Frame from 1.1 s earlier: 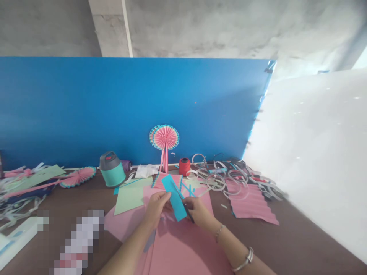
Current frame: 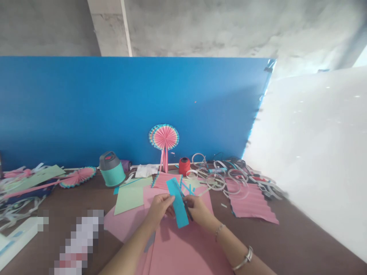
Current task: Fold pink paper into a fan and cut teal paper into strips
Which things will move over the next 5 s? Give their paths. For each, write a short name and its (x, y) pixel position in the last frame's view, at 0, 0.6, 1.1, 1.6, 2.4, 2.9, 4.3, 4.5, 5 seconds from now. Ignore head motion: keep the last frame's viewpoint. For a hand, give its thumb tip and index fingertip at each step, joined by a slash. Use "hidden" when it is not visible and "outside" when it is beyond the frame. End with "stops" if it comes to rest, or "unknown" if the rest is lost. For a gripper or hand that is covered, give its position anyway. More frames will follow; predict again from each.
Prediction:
teal paper piece: (178, 203) (178, 203) (177, 202) (173, 192) (159, 183) (162, 184) stops
left hand: (177, 196)/(175, 207) (177, 196)/(176, 205) (177, 195)/(175, 205) (172, 190)/(173, 198) (163, 186)/(162, 187) stops
right hand: (182, 210)/(179, 207) (183, 209)/(179, 206) (181, 204)/(181, 203) (182, 204)/(183, 196) (177, 213)/(178, 209) (178, 215)/(178, 212) stops

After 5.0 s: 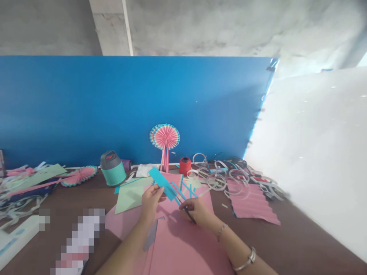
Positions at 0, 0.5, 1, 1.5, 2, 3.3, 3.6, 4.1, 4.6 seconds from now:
teal paper piece: (163, 184) (164, 185) (168, 187) (170, 188) (171, 189) (173, 195) stops
left hand: (165, 187)/(164, 188) (165, 187)/(164, 189) (170, 189)/(168, 190) (172, 191)/(170, 191) (172, 191)/(170, 191) (171, 190)/(172, 198) (174, 192)/(175, 201) stops

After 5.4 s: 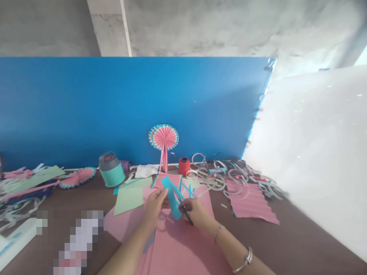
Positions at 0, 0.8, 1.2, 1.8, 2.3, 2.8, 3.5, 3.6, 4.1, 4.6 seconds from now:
teal paper piece: (172, 198) (174, 200) (174, 201) (174, 200) (172, 198) (172, 193) (159, 184) stops
black-handled scissors: hidden (183, 206) (182, 205) (186, 199) (190, 195) (188, 200) (186, 207) stops
left hand: (170, 189)/(170, 197) (174, 194)/(171, 204) (174, 194)/(172, 204) (174, 193)/(172, 204) (167, 189)/(168, 195) (173, 193)/(172, 196) (162, 187)/(161, 190) stops

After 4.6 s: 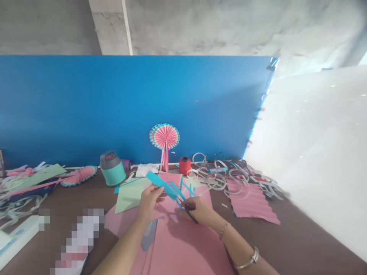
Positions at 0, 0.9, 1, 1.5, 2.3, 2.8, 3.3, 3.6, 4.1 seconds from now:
teal paper piece: (162, 185) (162, 185) (163, 185) (164, 186) (170, 189) stops
left hand: (165, 188)/(163, 191) (165, 187)/(163, 191) (165, 187)/(163, 191) (165, 188)/(162, 191) (171, 191)/(170, 193) (172, 192)/(171, 193) (173, 193)/(170, 193) (172, 193)/(171, 193) (168, 187)/(168, 193)
right hand: (181, 213)/(181, 211) (187, 214)/(181, 212) (187, 214)/(181, 212) (189, 215)/(183, 215) (183, 214)/(181, 214) (183, 214)/(182, 213) (185, 214)/(181, 213) stops

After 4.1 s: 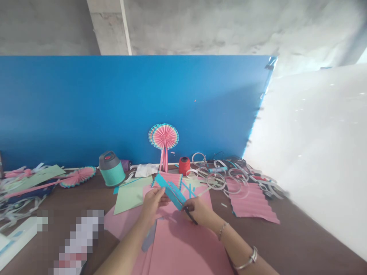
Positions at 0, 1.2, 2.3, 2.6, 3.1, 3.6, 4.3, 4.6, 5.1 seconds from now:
teal paper piece: (170, 192) (173, 196) (177, 202) (177, 205) (178, 206) (179, 209) stops
left hand: (167, 187)/(167, 193) (170, 190)/(170, 197) (169, 189)/(167, 196) (170, 190)/(167, 198) (172, 191)/(168, 199) (172, 193)/(169, 201) stops

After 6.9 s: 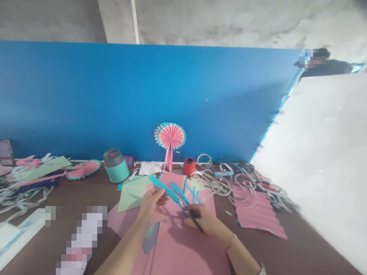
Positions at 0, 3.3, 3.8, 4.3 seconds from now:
right hand: (184, 224)/(182, 212) (184, 224)/(183, 220) stops

